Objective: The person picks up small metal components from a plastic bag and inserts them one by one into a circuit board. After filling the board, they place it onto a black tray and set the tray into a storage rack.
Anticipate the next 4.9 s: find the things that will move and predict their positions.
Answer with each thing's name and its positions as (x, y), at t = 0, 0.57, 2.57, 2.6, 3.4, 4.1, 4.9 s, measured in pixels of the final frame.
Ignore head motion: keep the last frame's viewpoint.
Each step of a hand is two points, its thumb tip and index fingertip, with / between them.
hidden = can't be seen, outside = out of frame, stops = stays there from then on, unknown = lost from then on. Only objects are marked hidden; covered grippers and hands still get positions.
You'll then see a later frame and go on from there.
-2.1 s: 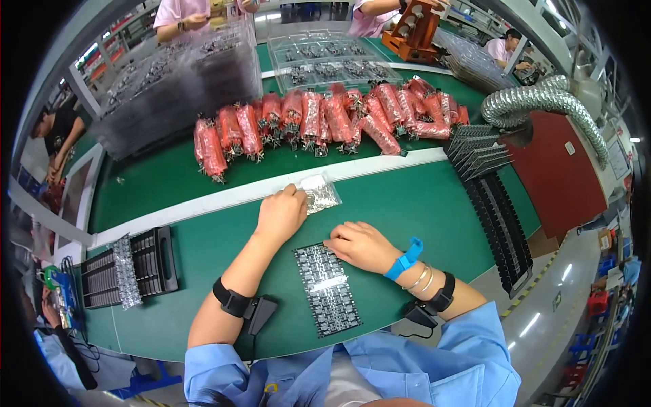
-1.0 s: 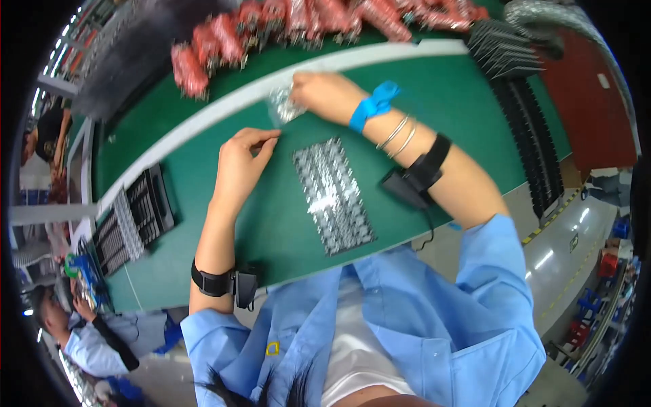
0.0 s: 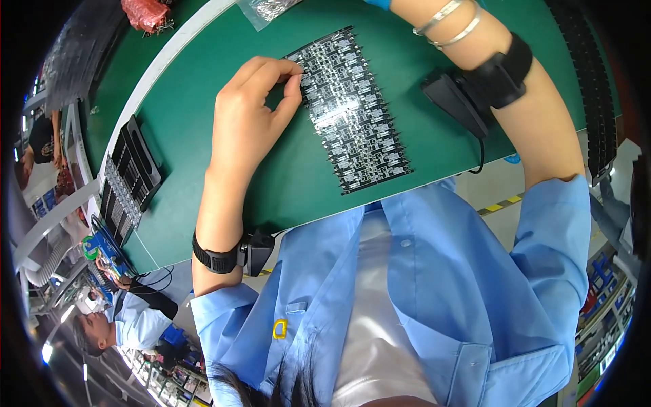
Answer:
small metal pin component: hidden hidden hidden hidden (316, 46) (292, 27) (275, 82)
left hand: (297, 79)/(295, 72) (299, 79)/(302, 71) (294, 81)/(300, 69) (294, 81)/(300, 70) (290, 105)/(292, 72) (275, 44)/(269, 28) (267, 94)/(258, 84)
right hand: outside (332, 44)/(323, 39) (333, 47)/(329, 44) (333, 47)/(330, 44) (332, 41)/(324, 39) (301, 16)/(287, 19) (336, 42)/(328, 30)

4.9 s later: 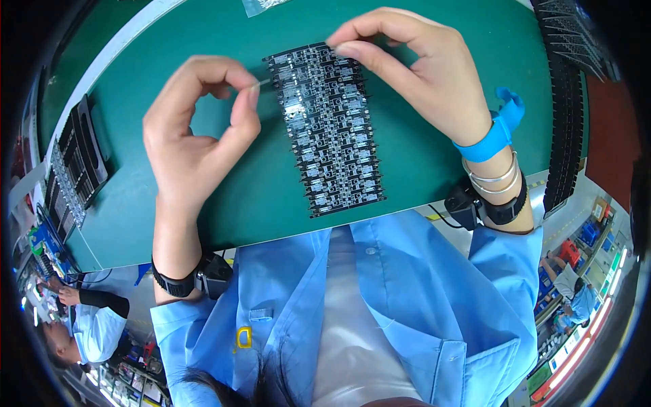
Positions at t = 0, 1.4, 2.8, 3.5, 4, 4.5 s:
small clear plastic bag of metal components: (264, 4) hidden outside outside outside outside
small metal pin component: (263, 82) (296, 97) hidden hidden hidden hidden
left hand: (250, 94)/(244, 81) (276, 104)/(281, 91) (293, 90)/(297, 77) (297, 88)/(298, 78) (288, 95)/(288, 84) (298, 108)/(298, 100)
right hand: (348, 54)/(341, 36) (349, 61)/(351, 49) outside outside outside outside

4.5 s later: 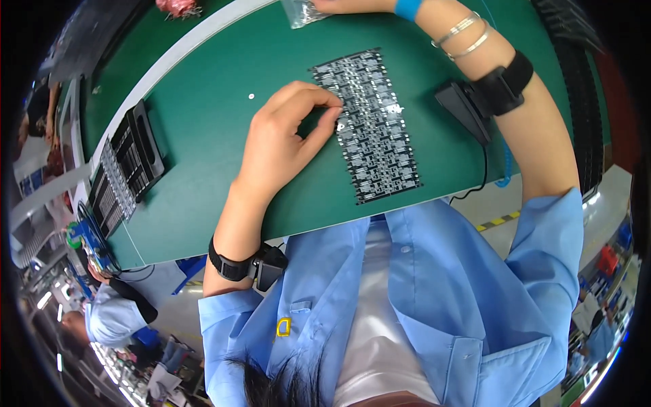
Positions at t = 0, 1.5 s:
right hand: outside (385, 91)/(395, 79)

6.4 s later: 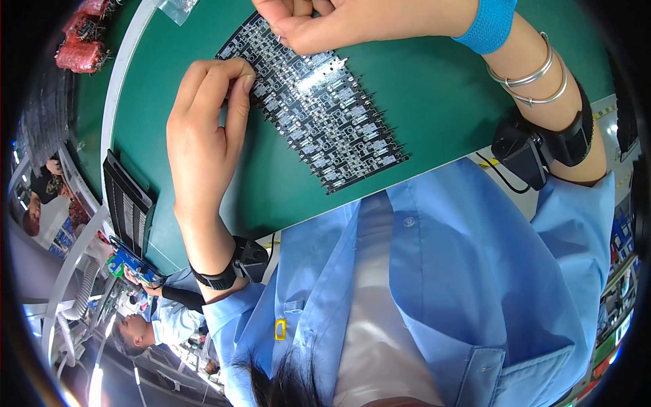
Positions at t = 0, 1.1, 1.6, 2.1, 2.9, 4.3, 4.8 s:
small metal pin component: hidden (282, 43) hidden hidden (212, 38) (169, 46) (198, 31)
left hand: (246, 80)/(246, 71) (252, 86)/(249, 77) (255, 89)/(253, 80) (257, 89)/(253, 80) (240, 112)/(220, 80) (162, 56)/(168, 48) (186, 53)/(187, 40)

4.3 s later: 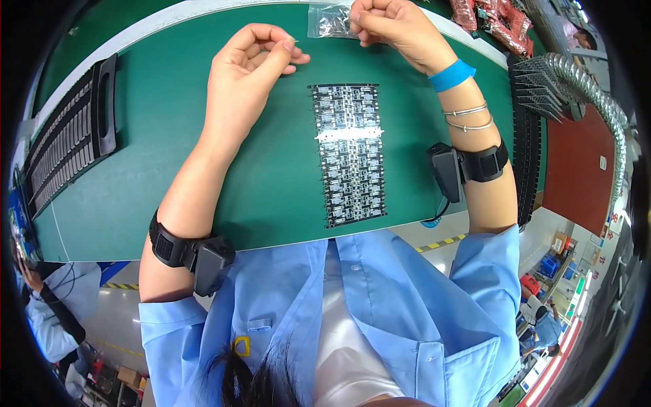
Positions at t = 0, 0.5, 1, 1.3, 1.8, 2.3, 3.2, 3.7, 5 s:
small metal pin component: (297, 42) (313, 53) (302, 53) hidden hidden hidden hidden hidden hidden
small metal pin component: hidden hidden (343, 116) (352, 108) (365, 113) (364, 107) (359, 106) (358, 111) (363, 113)
left hand: (289, 42)/(290, 40) (293, 57)/(296, 48) (286, 55)/(288, 49) (299, 59)/(294, 52) (315, 77)/(315, 72) (327, 169)/(332, 164) (348, 193)/(350, 184) stops
right hand: (349, 24)/(346, 21) (348, 121)/(350, 114) (350, 115)/(346, 111) (361, 109)/(350, 106) (377, 113)/(365, 107) (376, 110)/(367, 100) (369, 105)/(365, 97) (368, 107)/(363, 100) (387, 124)/(384, 115)

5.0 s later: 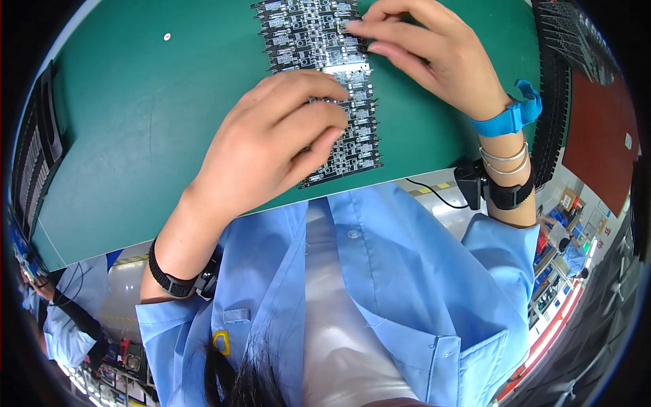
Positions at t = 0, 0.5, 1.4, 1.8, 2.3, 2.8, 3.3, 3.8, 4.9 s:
left hand: (330, 132)/(335, 124) (268, 81)/(274, 71) (261, 59)/(271, 48) (262, 60)/(272, 48) (263, 61)/(277, 49) (262, 60)/(276, 47) (262, 63)/(280, 50) (232, 93)/(269, 62) (289, 30)/(297, 15)
right hand: (379, 44)/(373, 31) (389, 103)/(382, 92) (366, 101)/(374, 97) (354, 106)/(360, 100) (350, 103)/(355, 97) (343, 104)/(341, 90) (359, 73)/(362, 69) (372, 51)/(370, 35) (364, 53)/(359, 30)

